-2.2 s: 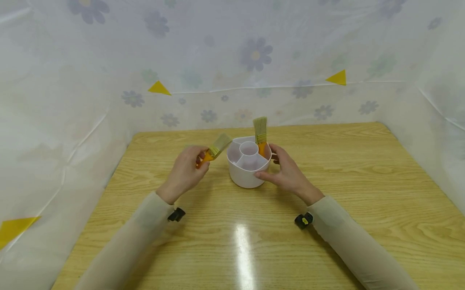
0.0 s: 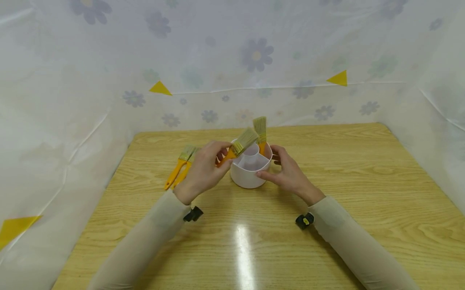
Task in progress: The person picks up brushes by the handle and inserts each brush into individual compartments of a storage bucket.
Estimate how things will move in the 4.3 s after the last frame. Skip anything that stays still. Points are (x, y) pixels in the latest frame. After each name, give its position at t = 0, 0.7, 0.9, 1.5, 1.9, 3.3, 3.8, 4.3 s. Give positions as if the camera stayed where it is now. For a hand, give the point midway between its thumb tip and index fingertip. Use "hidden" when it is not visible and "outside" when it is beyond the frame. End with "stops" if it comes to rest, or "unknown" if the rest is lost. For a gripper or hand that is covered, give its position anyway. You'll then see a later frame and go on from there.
orange-handled paintbrush: (235, 150) (243, 150) (245, 150) (250, 151) (253, 149) (263, 142) (264, 139) (265, 136)
left hand: (234, 154) (242, 152) (244, 153) (249, 154) (254, 152) (262, 145) (264, 142) (264, 138)

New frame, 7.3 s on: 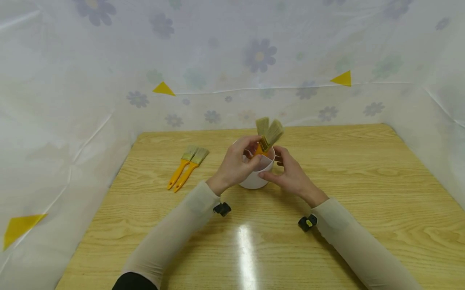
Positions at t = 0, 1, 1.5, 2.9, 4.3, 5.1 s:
orange-handled paintbrush: (263, 146) (261, 148) (262, 149) (260, 155) (258, 159) (263, 160)
left hand: (264, 147) (262, 147) (265, 149) (262, 155) (261, 157) (263, 159)

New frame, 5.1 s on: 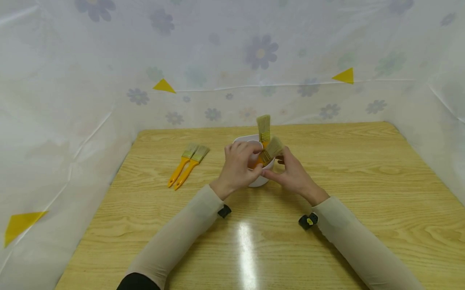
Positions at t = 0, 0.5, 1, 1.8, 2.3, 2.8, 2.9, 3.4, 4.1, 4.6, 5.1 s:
left hand: (264, 157) (264, 157) (260, 156) (246, 157) (238, 158) (233, 160) (233, 160) (228, 159) (220, 162) (216, 162) (213, 163)

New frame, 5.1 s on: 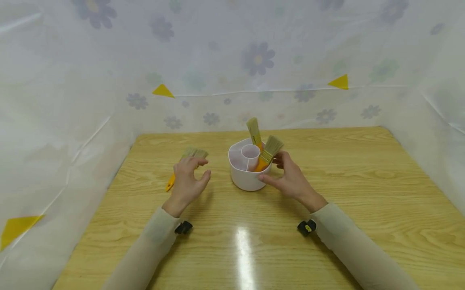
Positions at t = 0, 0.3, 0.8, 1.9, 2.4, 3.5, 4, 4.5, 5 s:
orange-handled paintbrush: (200, 155) (200, 155) (200, 155) (200, 155) (193, 166) stops
left hand: (211, 167) (210, 167) (207, 167) (198, 169) (194, 170) (187, 174) (188, 176) (192, 173) (195, 172)

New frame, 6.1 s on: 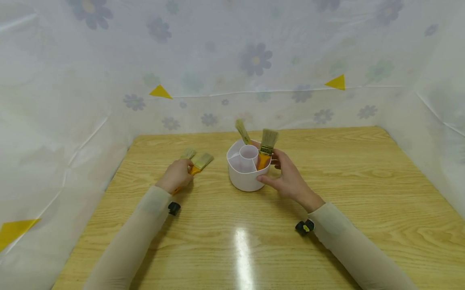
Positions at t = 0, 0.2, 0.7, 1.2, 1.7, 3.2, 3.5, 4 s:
orange-handled paintbrush: (197, 168) (198, 168) (199, 168) (199, 164) (202, 158) (203, 154) (204, 154) (208, 154)
left hand: (195, 170) (194, 171) (196, 171) (196, 167) (200, 161) (203, 159) (205, 159) (209, 158)

